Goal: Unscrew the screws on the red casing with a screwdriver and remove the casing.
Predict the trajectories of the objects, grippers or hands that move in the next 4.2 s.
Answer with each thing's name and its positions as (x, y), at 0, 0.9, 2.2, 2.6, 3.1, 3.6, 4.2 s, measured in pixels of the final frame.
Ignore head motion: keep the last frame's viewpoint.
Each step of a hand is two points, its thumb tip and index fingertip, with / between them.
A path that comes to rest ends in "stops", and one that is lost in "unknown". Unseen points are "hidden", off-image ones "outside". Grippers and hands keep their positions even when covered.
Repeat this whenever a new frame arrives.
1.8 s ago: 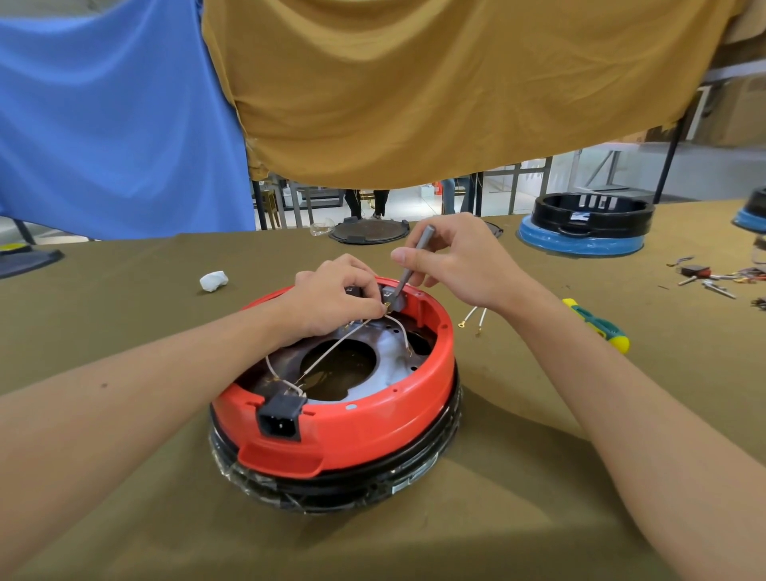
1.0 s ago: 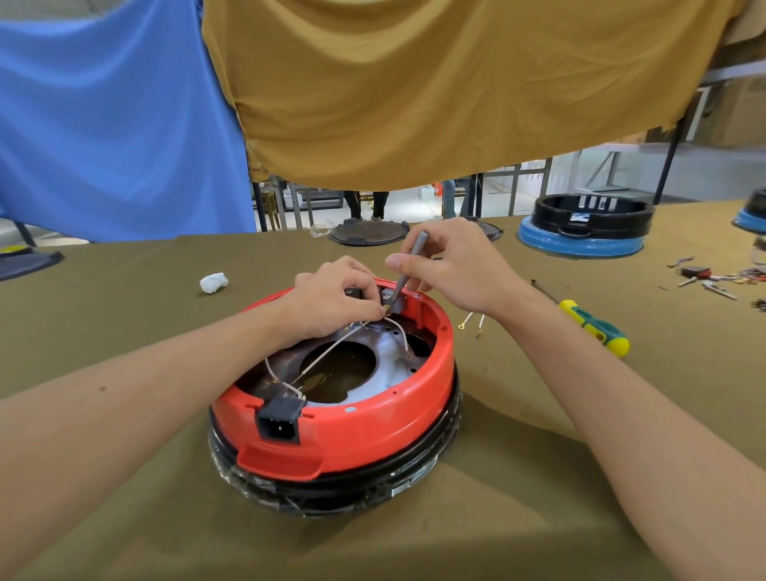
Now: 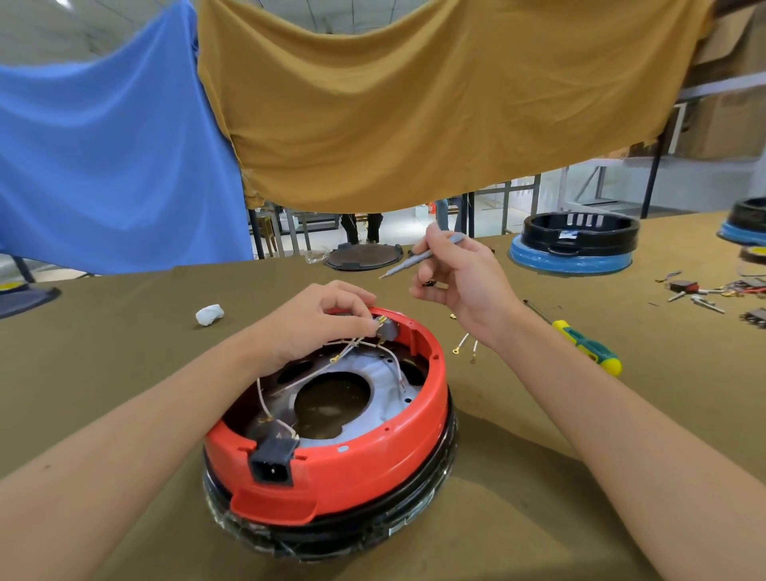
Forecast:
slim grey metal hand tool: (420, 256) hidden (459, 244) (393, 278) (387, 297) (385, 299) (380, 307)
round red casing on black base: (329, 425) (329, 425) (330, 424) (338, 436) (327, 453) stops
long white wire with brass terminals: (318, 367) (373, 310) (488, 357) hidden hidden hidden hidden
left hand: (377, 328)/(372, 337) (355, 264)/(354, 272) (335, 309)/(342, 313) (329, 317)/(337, 322) (362, 337)/(349, 342) (367, 344)/(357, 355) (365, 343)/(357, 351)
right hand: (425, 228)/(415, 252) (399, 251)/(402, 252) (453, 240)/(445, 248) (388, 267)/(380, 284) (373, 284)/(383, 302) (370, 288)/(379, 305) (358, 308)/(366, 316)

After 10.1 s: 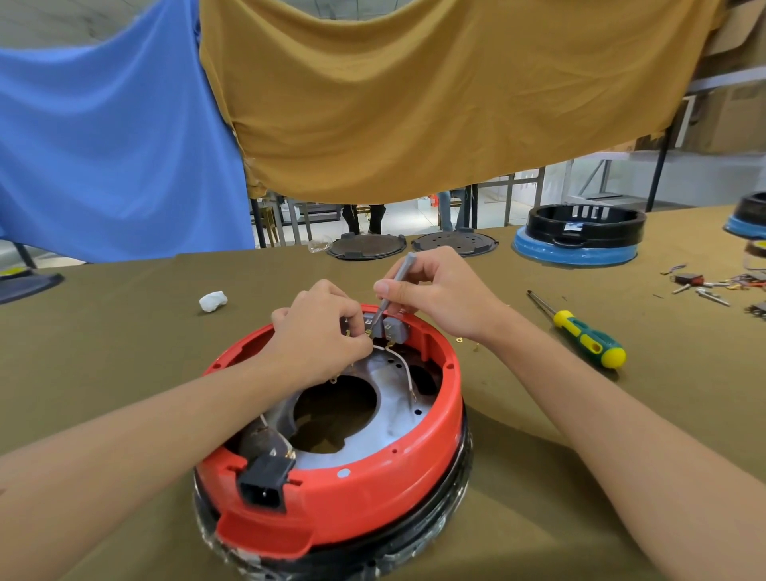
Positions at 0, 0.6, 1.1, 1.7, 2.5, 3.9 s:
slim grey metal hand tool: (393, 290) (394, 286) (391, 291) (392, 289) (392, 290) (399, 252)
short white wire with brass terminals: (336, 377) (336, 377) hidden hidden (332, 384) (375, 314)
left hand: (367, 337)/(361, 345) (367, 337)/(360, 344) (367, 338)/(362, 344) (372, 336)/(368, 347) (371, 338)/(365, 346) (374, 283)/(375, 290)
right hand: (378, 285)/(385, 298) (379, 278)/(385, 292) (376, 284)/(383, 299) (376, 282)/(382, 296) (376, 282)/(384, 299) (384, 259)/(382, 257)

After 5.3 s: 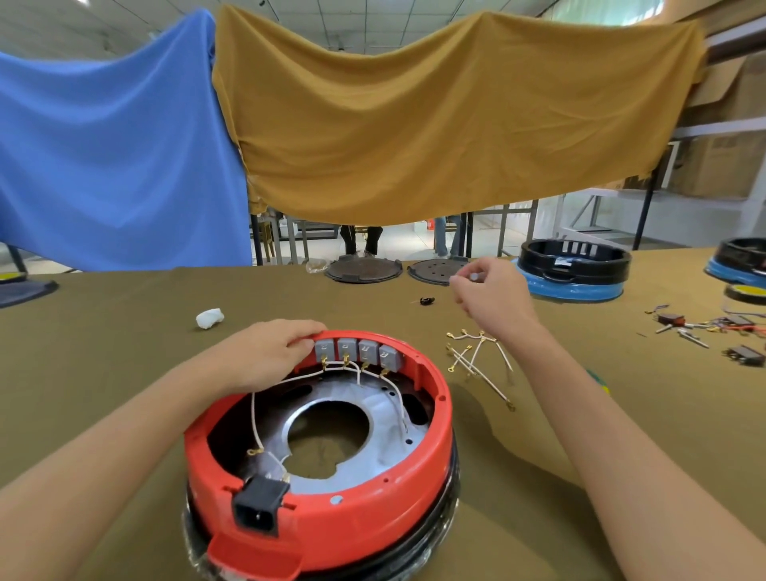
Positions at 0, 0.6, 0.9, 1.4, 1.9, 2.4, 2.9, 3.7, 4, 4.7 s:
slim grey metal hand tool: (472, 278) (404, 297) (397, 311) (387, 315) (389, 315) (387, 315) (390, 299) (384, 319) (381, 324) (375, 322)
round red casing on black base: (321, 458) (324, 457) (320, 462) (336, 466) stops
left hand: (312, 336)/(330, 327) (311, 337)/(322, 347) (305, 339)/(331, 343) (288, 347)/(307, 350) (335, 366)/(339, 342) (336, 367)/(342, 339) (333, 372)/(331, 362) (338, 367)/(344, 372) (337, 367)/(344, 370) (336, 368)/(354, 370)
right hand: (456, 277)/(455, 278) (371, 327)/(382, 307) (375, 345)/(381, 326) (379, 348)/(374, 329) (380, 351)/(375, 330) (378, 350)/(372, 329) (383, 297)/(362, 299) (365, 307)/(373, 328) (359, 316)/(367, 336) (351, 312)/(370, 333)

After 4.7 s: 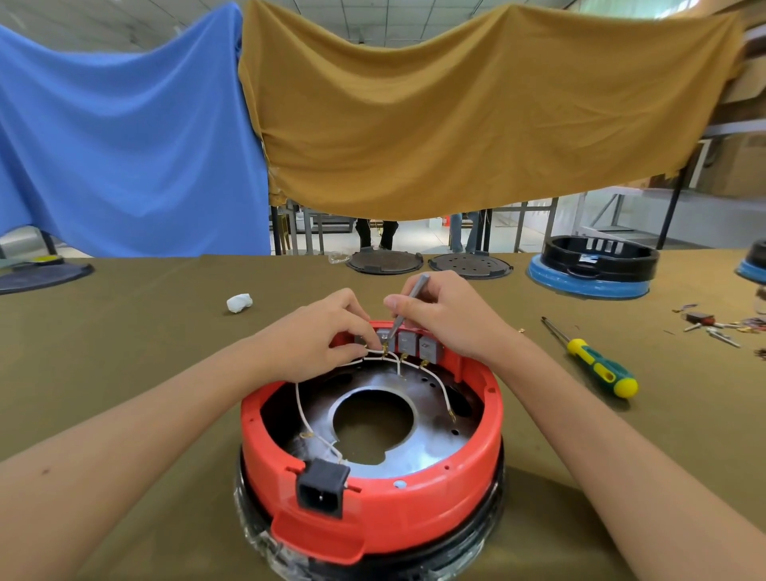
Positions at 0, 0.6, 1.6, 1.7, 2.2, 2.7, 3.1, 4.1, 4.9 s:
slim grey metal hand tool: (407, 308) (407, 306) (404, 306) (404, 306) (406, 311) (403, 316) (411, 293) (403, 303) (403, 312)
round red casing on black base: (371, 443) (371, 443) (371, 443) (371, 443) (371, 443) (371, 443) (371, 443) (357, 460) (356, 466)
bent white wire with several brass terminals: (388, 353) (389, 356) (387, 357) (387, 356) (386, 363) (385, 361) (385, 360) (391, 374) (391, 374)
left hand: (367, 351)/(385, 353) (368, 351)/(385, 355) (368, 351)/(381, 355) (368, 352)/(381, 356) (369, 352)/(379, 357) (368, 353)/(378, 357) (369, 351)/(379, 356) (371, 358)/(371, 320) (371, 359)/(371, 331)
right hand: (384, 298)/(401, 319) (385, 296)/(401, 319) (382, 291)/(399, 318) (383, 288)/(396, 317) (384, 294)/(393, 323) (376, 305)/(394, 327) (395, 274)/(395, 302) (396, 301)/(384, 294) (377, 314)/(386, 328)

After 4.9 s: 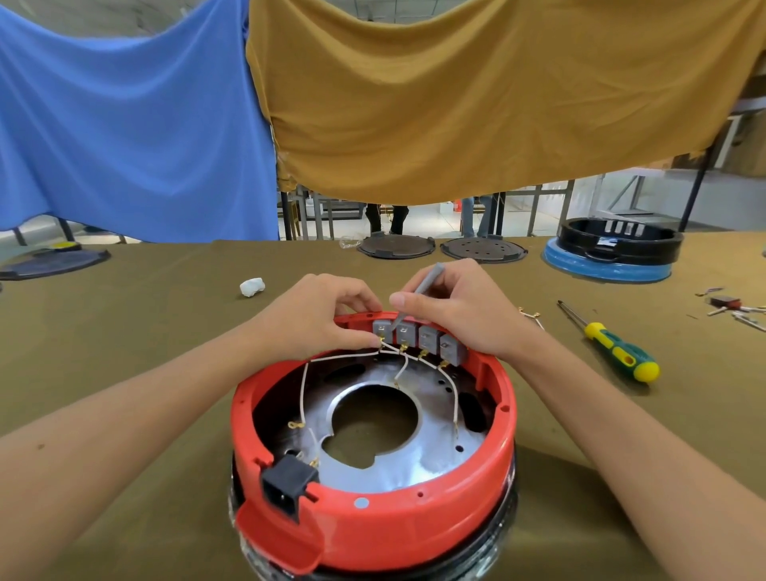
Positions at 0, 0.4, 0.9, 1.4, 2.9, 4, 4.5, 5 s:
slim grey metal hand tool: (418, 294) (413, 298) (415, 294) (412, 294) (412, 304) (437, 265) (460, 258) (463, 257)
round red casing on black base: (373, 443) (373, 443) (373, 443) (373, 443) (373, 443) (373, 443) (384, 425) (385, 425)
bent white wire with several brass terminals: (405, 356) (405, 356) (408, 352) (402, 355) (406, 363) (417, 272) (438, 259) (440, 265)
left hand: (384, 341)/(385, 314) (384, 341)/(385, 312) (382, 344)/(387, 343) (377, 343)/(384, 345) (374, 348)/(383, 352) (382, 301)/(383, 293) (357, 306)/(358, 333) (356, 306)/(361, 329)
right hand: (391, 296)/(400, 310) (387, 301)/(391, 311) (387, 295)/(393, 310) (387, 288)/(398, 307) (392, 284)/(395, 317) (409, 281)/(420, 265) (438, 266)/(445, 255) (446, 271)/(445, 253)

